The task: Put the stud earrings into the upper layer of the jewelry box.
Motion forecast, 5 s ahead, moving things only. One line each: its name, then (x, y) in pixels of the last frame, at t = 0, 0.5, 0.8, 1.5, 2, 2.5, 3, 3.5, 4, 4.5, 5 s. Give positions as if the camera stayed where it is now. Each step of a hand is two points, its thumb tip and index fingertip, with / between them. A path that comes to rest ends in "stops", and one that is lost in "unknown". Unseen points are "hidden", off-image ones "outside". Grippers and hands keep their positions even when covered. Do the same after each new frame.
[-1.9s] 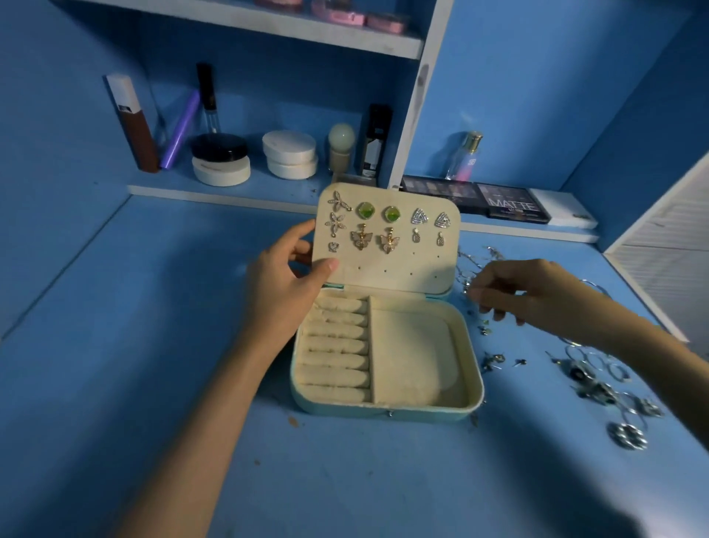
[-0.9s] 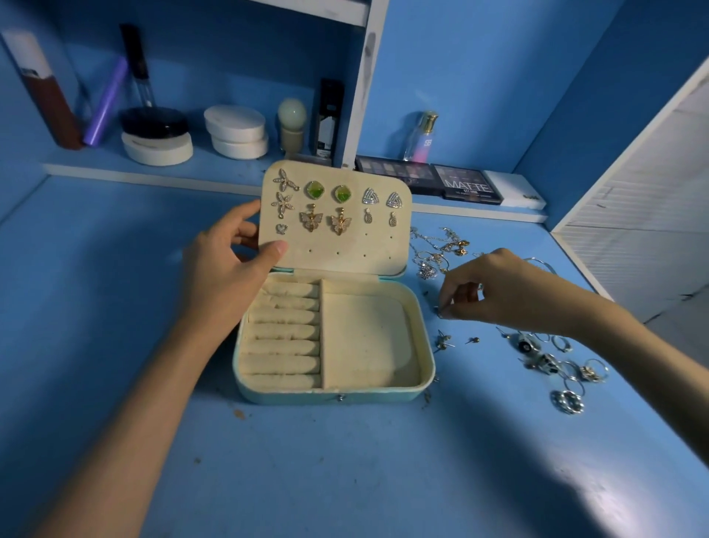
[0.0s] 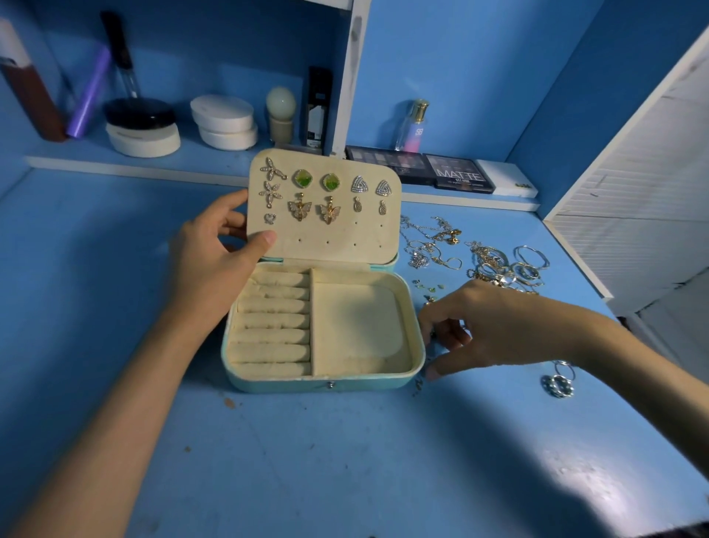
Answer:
small silver stud earring: hidden (407, 284) (310, 241) (300, 224) (299, 222) (297, 223) (300, 223) (300, 223) hidden hidden hidden
left hand: (270, 231)/(259, 185) (271, 230)/(260, 186) (273, 227)/(261, 188) (274, 228)/(264, 190) (274, 228)/(264, 190) (298, 221)/(263, 196) (306, 219)/(261, 209) stops
right hand: (419, 376)/(419, 355) (409, 288)/(406, 283) (312, 242)/(314, 240) (303, 222)/(300, 229) (303, 215)/(305, 221) (330, 202)/(330, 200) (318, 213)/(326, 204) (317, 219)/(315, 220) (426, 225)/(422, 232) (427, 284)/(423, 285) (425, 275)/(423, 275)

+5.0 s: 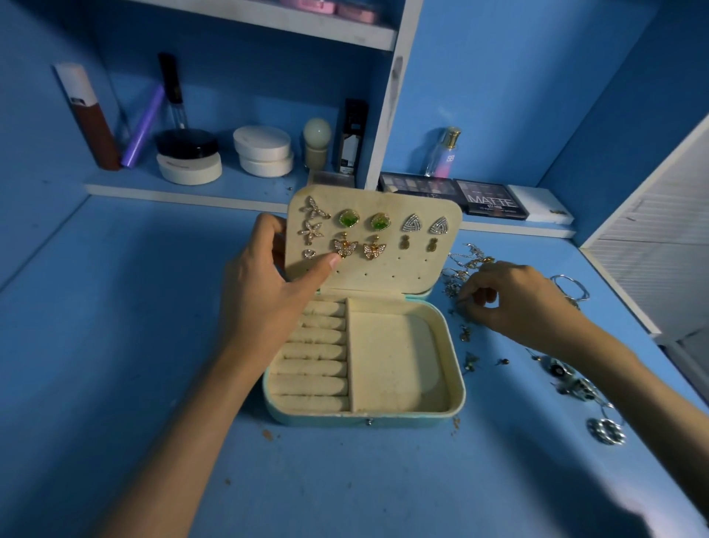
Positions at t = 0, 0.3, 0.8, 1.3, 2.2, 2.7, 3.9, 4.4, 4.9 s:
cream earring panel of the jewelry box: (372, 240) (372, 239) (376, 259) (376, 306) (375, 307) (374, 311) (380, 263) (369, 238) (363, 236)
tiny earring back: hidden (465, 307) (460, 292) (350, 268) (341, 290) (340, 291) hidden hidden hidden
left hand: (343, 252)/(301, 240) (340, 254)/(301, 239) (338, 268)/(302, 249) (331, 313)/(310, 277) (334, 308)/(306, 263) (341, 318)/(302, 254) (340, 276)/(291, 221) (321, 253)/(290, 225) (307, 263)/(292, 224)
right hand: (460, 305)/(457, 305) (464, 300)/(458, 302) (465, 296)/(463, 299) (358, 270)/(350, 272) (343, 289)/(336, 295) (347, 290)/(339, 295) (434, 271)/(416, 266) (449, 266)/(415, 253) (464, 314)/(450, 313)

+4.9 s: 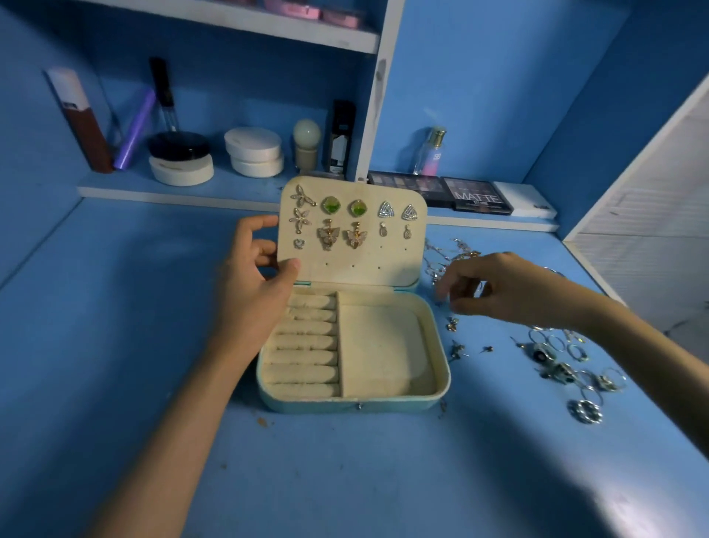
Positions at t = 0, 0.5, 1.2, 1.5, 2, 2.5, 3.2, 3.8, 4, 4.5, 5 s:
small silver stud earring: hidden hidden (418, 300) (359, 262) (354, 255) (354, 250) (351, 246) (352, 248) (352, 248) (357, 249) hidden
left hand: (298, 258)/(282, 221) (298, 258)/(283, 221) (297, 258)/(281, 221) (300, 258)/(283, 221) (299, 259)/(282, 221) (300, 258)/(283, 223) (300, 260)/(283, 223) (314, 253)/(285, 220) (341, 246)/(288, 216) (362, 241)/(294, 215) (360, 241)/(292, 215)
right hand: (450, 304)/(436, 303) (474, 345)/(461, 341) (422, 300)/(419, 302) (369, 263)/(364, 265) (364, 255)/(357, 257) (368, 253)/(359, 262) (360, 247)/(359, 249) (373, 236)/(373, 238) (380, 239)/(380, 238) (365, 248)/(378, 176) (378, 239)/(378, 173)

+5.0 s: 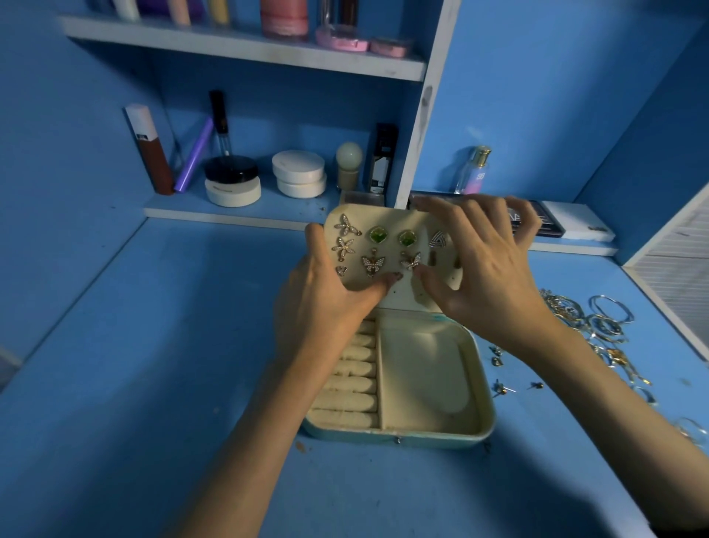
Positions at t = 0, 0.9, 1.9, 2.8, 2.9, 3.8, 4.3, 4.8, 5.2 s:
cream earring panel of the jewelry box: (400, 258) (394, 270) (400, 322) (403, 332) stops
left hand: (402, 267)/(335, 239) (384, 315)/(389, 292) (387, 303)/(386, 289) (389, 341)/(378, 315) (388, 343)/(378, 312) (387, 342)/(373, 307) stops
right hand: (420, 266)/(422, 199) (409, 276)/(438, 206) (478, 363)/(450, 285) (510, 331)/(498, 328) (510, 333)/(500, 331) (512, 352)/(505, 350) (510, 352)/(511, 350) (505, 344)/(504, 341) (504, 333)/(511, 335)

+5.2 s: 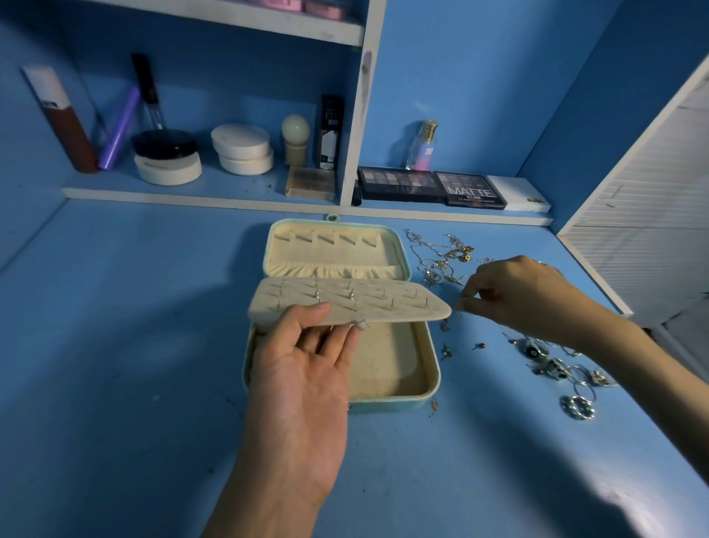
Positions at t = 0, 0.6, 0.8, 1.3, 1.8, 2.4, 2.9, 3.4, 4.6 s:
cream earring panel of the jewelry box: (346, 301) (346, 300) (345, 299) (343, 300) (343, 301) (344, 303) (344, 302) (352, 259) (342, 231)
tiny earring back: (460, 305) (421, 258) (359, 269) (350, 280) (347, 288) (347, 288) hidden hidden hidden
left hand: (327, 311)/(317, 280) (325, 310)/(316, 274) (327, 310)/(321, 272) (327, 310)/(316, 273) (328, 312)/(316, 275) (330, 317)/(319, 276) (329, 311)/(318, 273) (336, 280)/(323, 257) (283, 257)/(281, 232)
right hand: (450, 299)/(458, 301) (423, 258)/(420, 259) (364, 272)/(359, 272) (352, 279)/(345, 280) (350, 286)/(341, 287) (353, 286)/(343, 291) (360, 281)/(348, 283) (437, 287)/(412, 273) (363, 244)/(396, 202)

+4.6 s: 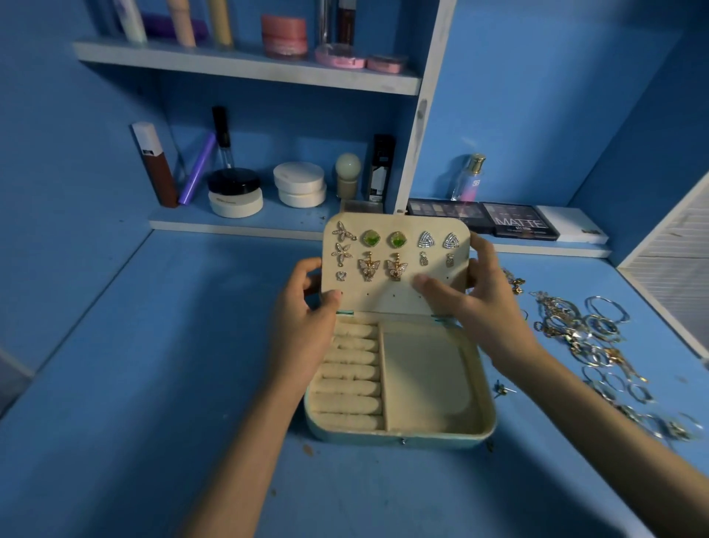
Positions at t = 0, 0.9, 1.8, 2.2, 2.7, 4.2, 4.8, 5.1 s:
small metal stud earring: (497, 363) (497, 363) (497, 363) (493, 364) (488, 366) (413, 288) (415, 283) (418, 279)
right hand: (416, 277)/(447, 237) (419, 274)/(456, 228) (505, 359)/(493, 357) (491, 364)/(485, 364) (483, 367)/(482, 365) (412, 287)/(427, 292) (414, 282)/(426, 281) (419, 275)/(430, 275)

